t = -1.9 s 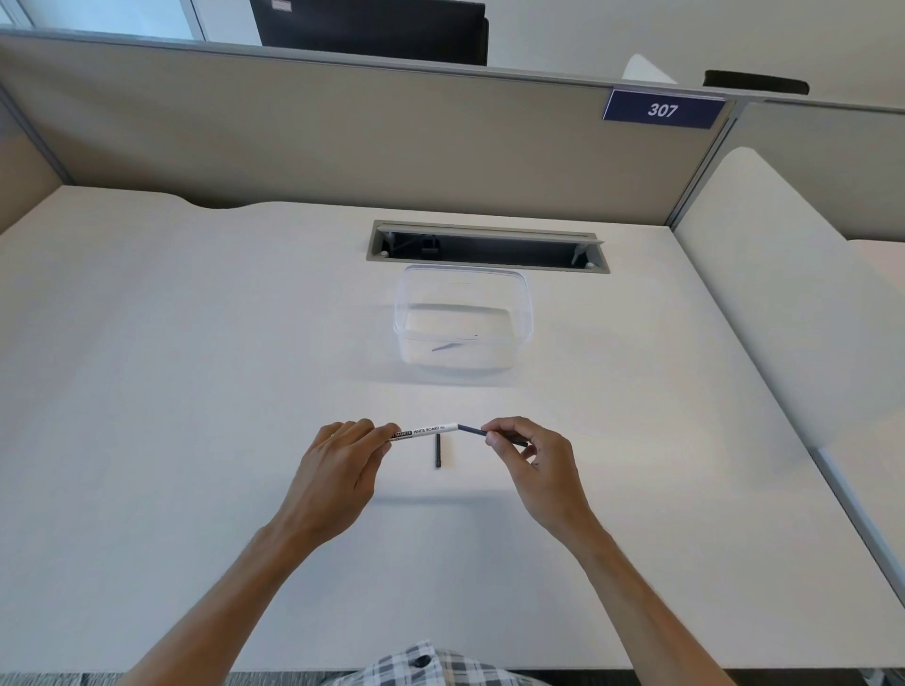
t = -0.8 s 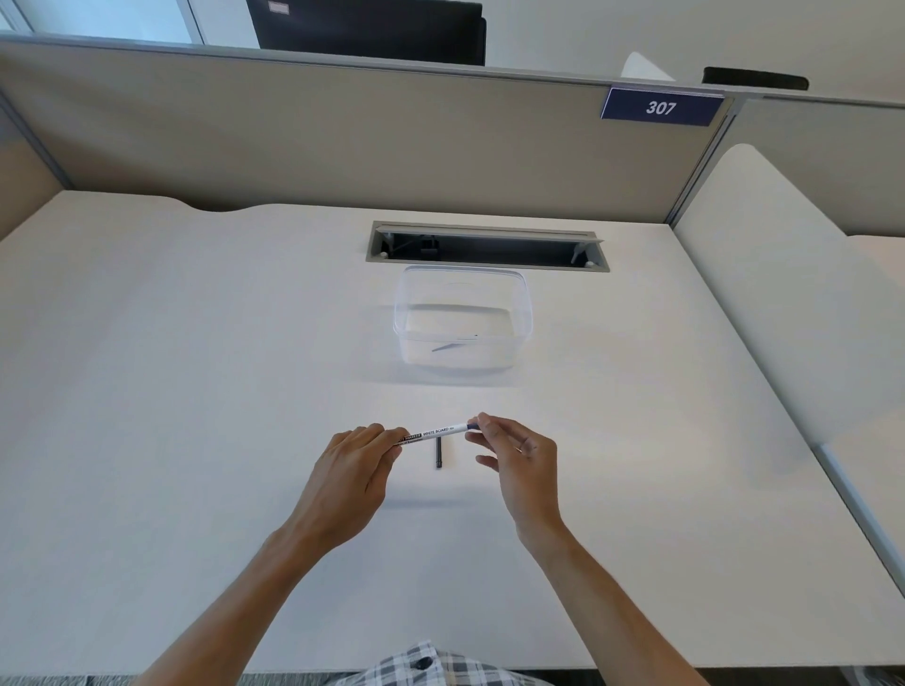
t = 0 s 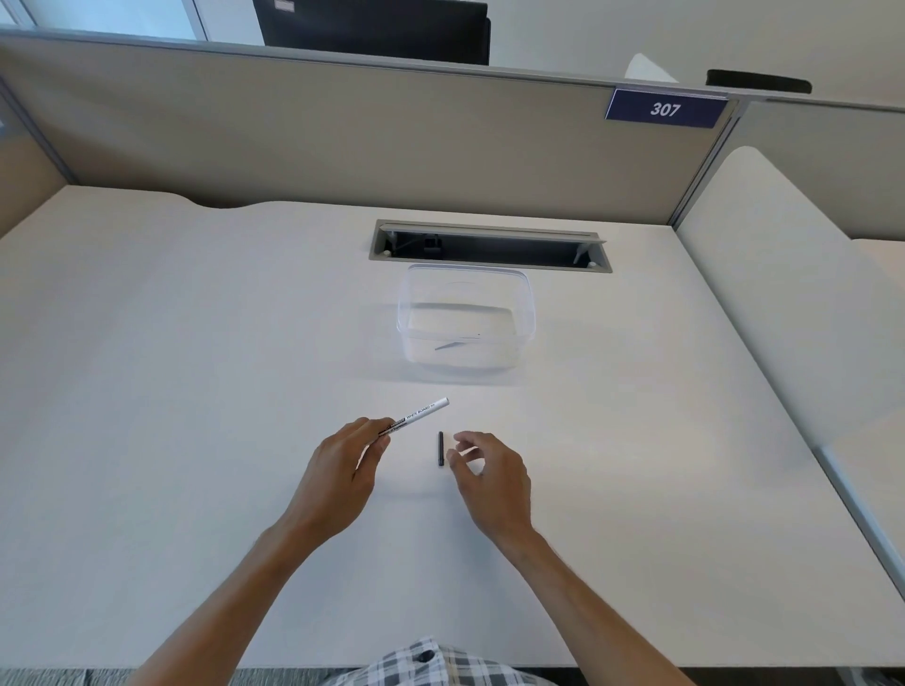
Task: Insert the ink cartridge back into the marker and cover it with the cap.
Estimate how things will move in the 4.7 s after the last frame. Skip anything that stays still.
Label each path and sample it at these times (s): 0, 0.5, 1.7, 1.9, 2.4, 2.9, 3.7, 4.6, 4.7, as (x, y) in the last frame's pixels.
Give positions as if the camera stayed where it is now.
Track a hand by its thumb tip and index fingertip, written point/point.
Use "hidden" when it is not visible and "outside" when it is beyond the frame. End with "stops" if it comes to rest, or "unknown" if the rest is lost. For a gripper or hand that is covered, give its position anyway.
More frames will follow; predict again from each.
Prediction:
white whiteboard marker: (397, 424) (389, 429) (414, 425) (424, 427) (426, 432) (432, 431) stops
black marker end cap: (441, 448) (437, 448) (496, 413) (501, 413) (503, 422) stops
left hand: (381, 436)/(396, 427) (373, 439)/(389, 431) (396, 434)/(412, 426) (408, 434)/(422, 427) (409, 437)/(423, 432) (418, 432)/(425, 437) stops
right hand: (452, 452)/(452, 439) (441, 453)/(444, 459) (512, 420)/(505, 414) (515, 419)/(509, 413) (510, 426)/(501, 416) (500, 426)/(499, 424) (507, 407)/(514, 454) (507, 421)/(504, 434) (508, 418)/(503, 435)

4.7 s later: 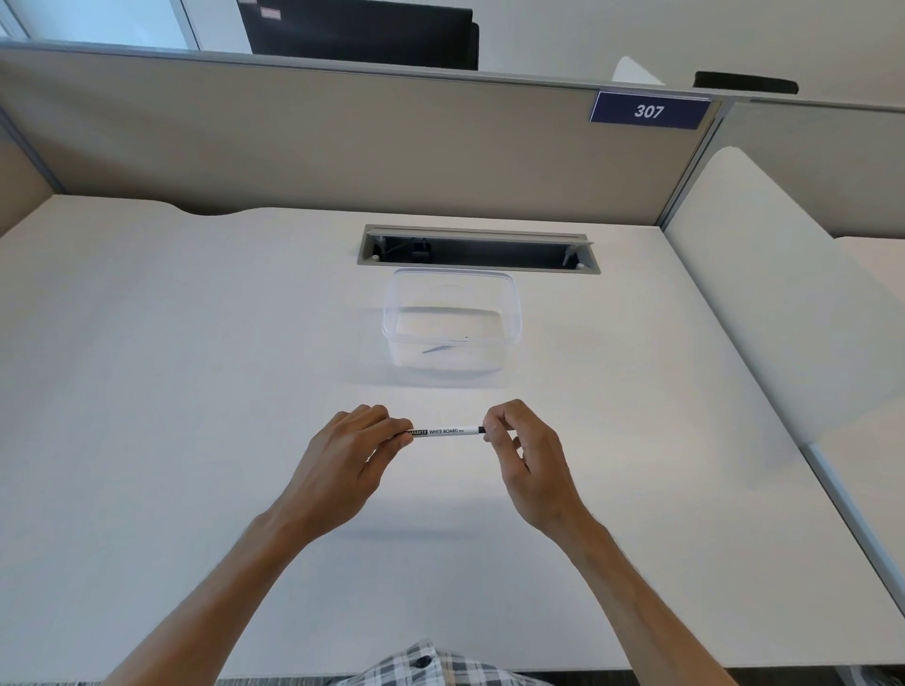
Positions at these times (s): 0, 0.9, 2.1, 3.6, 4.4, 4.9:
white whiteboard marker: (419, 431) (415, 424) (415, 422) (411, 425) (413, 412) (400, 414)
black marker end cap: (481, 430) (478, 419) (480, 420) hidden hidden (462, 409)
left hand: (403, 431)/(409, 437) (401, 425)/(407, 429) (399, 422)/(403, 425) (403, 426)/(404, 435) (403, 411)/(394, 420) (390, 417)/(374, 431)
right hand: (490, 420)/(485, 438) (489, 420)/(479, 426) (490, 418)/(482, 425) (481, 419)/(481, 444) (478, 398)/(491, 440) (471, 411)/(464, 417)

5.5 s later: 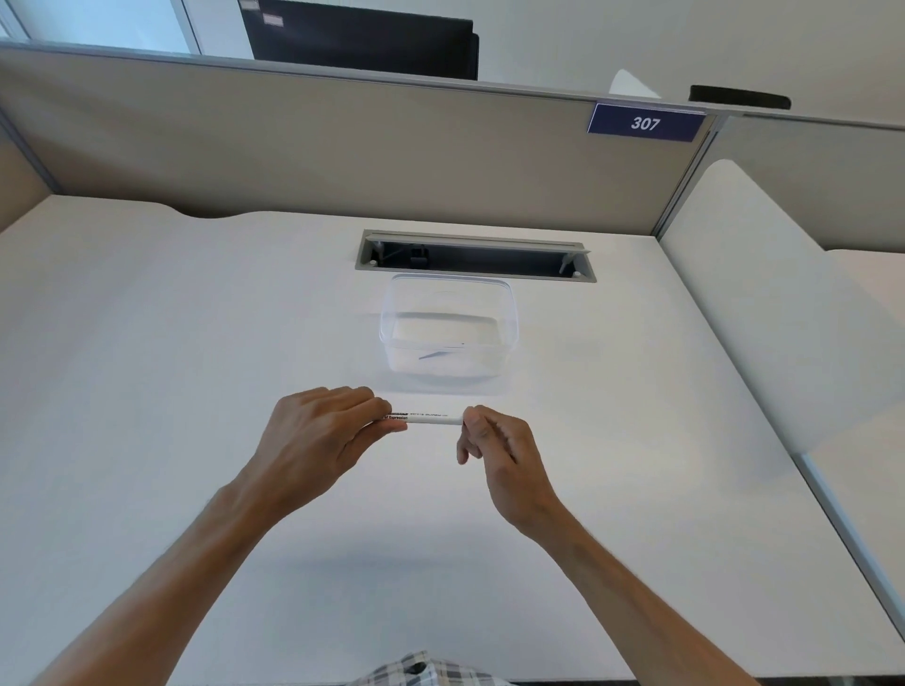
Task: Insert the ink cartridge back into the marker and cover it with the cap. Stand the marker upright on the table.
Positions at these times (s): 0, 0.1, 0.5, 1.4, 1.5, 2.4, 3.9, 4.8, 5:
white whiteboard marker: (403, 417) (400, 417) (400, 416) (401, 406) (402, 407) (411, 391) (431, 407) (460, 427) (477, 431)
left hand: (397, 420)/(379, 429) (393, 419)/(379, 430) (396, 420)/(377, 433) (395, 405)/(374, 421) (395, 406)/(375, 422) (405, 385)/(372, 402) (426, 421)/(425, 437) (443, 445)/(445, 444) (410, 452)/(407, 434)
right hand: (467, 411)/(470, 455) (463, 410)/(464, 450) (469, 409)/(468, 427) (464, 397)/(471, 432) (469, 399)/(472, 423) (479, 380)/(489, 417) (462, 366)/(454, 364) (491, 359)/(477, 396) (495, 363)/(494, 399)

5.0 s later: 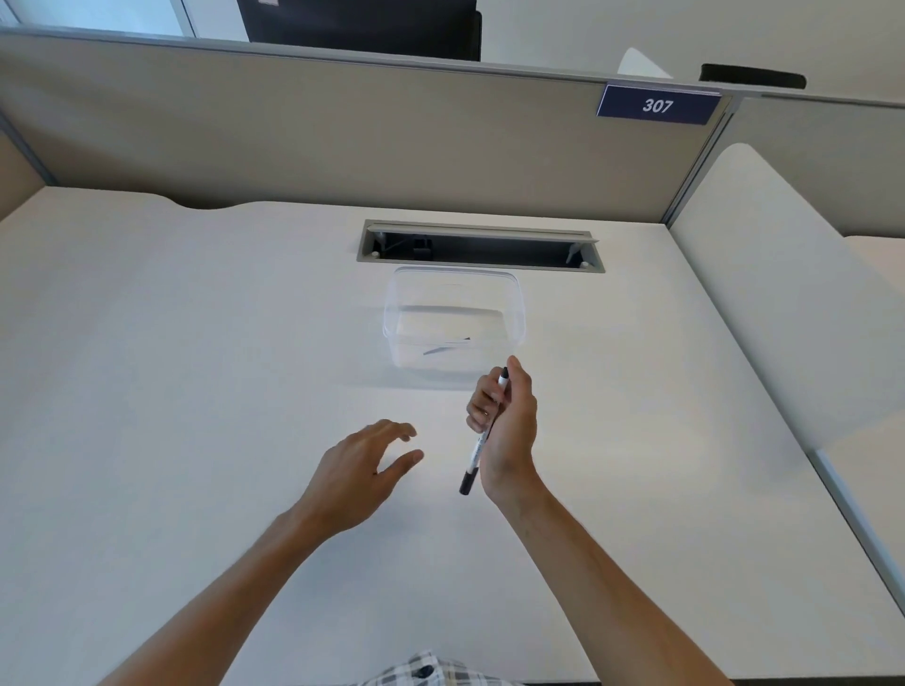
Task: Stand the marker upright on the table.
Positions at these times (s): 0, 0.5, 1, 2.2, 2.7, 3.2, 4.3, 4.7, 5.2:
white whiteboard marker: (485, 433) hidden hidden hidden hidden hidden (463, 448) (455, 460) (455, 465)
black marker end cap: (505, 372) hidden hidden hidden hidden hidden hidden hidden (459, 523)
left hand: (416, 452)/(413, 433) (382, 455)/(365, 416) stops
right hand: (503, 362)/(503, 400) (477, 389)/(488, 420) (472, 403)/(481, 435) (473, 411)/(482, 434) (473, 409)/(482, 436) (475, 404)/(471, 437) (476, 476)/(481, 470) (456, 483)/(471, 500) (446, 458)/(465, 470)

